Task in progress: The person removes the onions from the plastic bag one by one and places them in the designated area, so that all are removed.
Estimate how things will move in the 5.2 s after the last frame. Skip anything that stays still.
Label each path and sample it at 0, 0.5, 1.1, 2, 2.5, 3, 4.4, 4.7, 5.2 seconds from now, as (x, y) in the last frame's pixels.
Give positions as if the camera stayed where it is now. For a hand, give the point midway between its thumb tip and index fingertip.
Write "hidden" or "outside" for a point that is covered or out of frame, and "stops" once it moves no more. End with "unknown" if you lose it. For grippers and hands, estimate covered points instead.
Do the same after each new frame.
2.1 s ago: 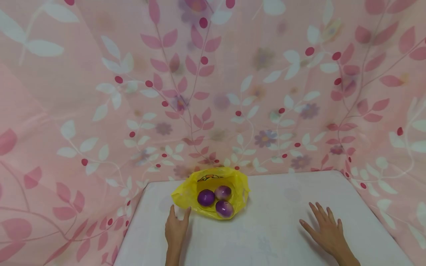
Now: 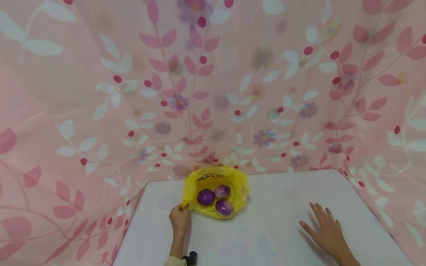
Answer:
right hand: (306, 214) (298, 214) (279, 209) (256, 208) (245, 207) (237, 208) (226, 208) stops

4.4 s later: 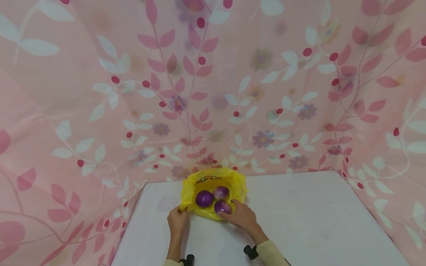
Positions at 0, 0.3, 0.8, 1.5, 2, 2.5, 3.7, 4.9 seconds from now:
purple onion: (223, 209) (223, 209) (223, 209) (223, 210) (223, 209) (223, 209) (236, 207) (259, 203)

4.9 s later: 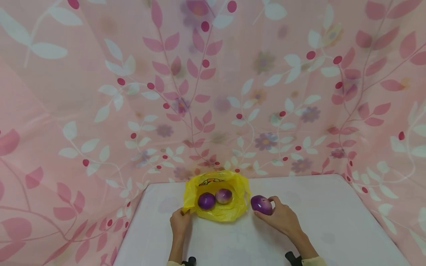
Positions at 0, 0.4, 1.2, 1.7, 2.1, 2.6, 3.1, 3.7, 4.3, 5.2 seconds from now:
purple onion: (262, 205) (268, 203) (276, 195) stops
right hand: (262, 208) (269, 206) (276, 198) (278, 197) (279, 197) (280, 196) (281, 197) (279, 194) (273, 195) (256, 199)

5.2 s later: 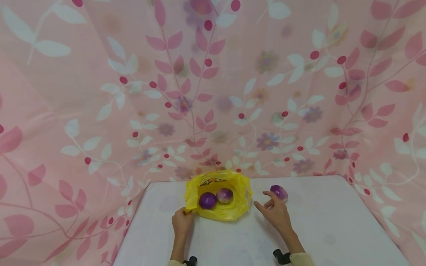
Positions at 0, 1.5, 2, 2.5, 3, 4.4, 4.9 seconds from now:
right hand: (257, 199) (233, 201) (229, 198) (227, 195) stops

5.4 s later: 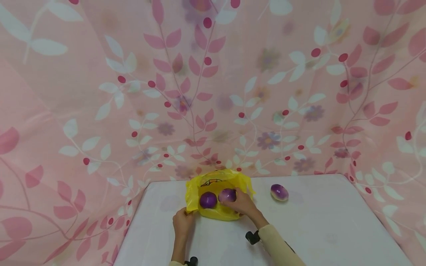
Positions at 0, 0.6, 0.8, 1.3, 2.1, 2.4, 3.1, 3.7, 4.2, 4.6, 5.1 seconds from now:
purple onion: (228, 196) (230, 196) (230, 197) (234, 199) (243, 198) (247, 196) (258, 194) (269, 193) (279, 192) (284, 192) (292, 192)
right hand: (227, 197) (229, 197) (229, 198) (233, 201) (242, 199) (247, 197) (258, 195) (268, 194) (278, 193) (285, 194) (294, 194)

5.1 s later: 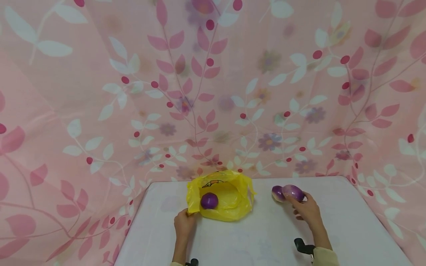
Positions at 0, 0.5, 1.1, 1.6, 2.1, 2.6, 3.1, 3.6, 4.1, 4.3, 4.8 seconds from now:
purple onion: (293, 194) (298, 193) (298, 196) (298, 195) (298, 198) stops
right hand: (295, 196) (300, 195) (301, 198) (301, 198) (299, 201) (303, 202) (306, 202) (298, 200) (288, 197) (284, 198) (279, 200)

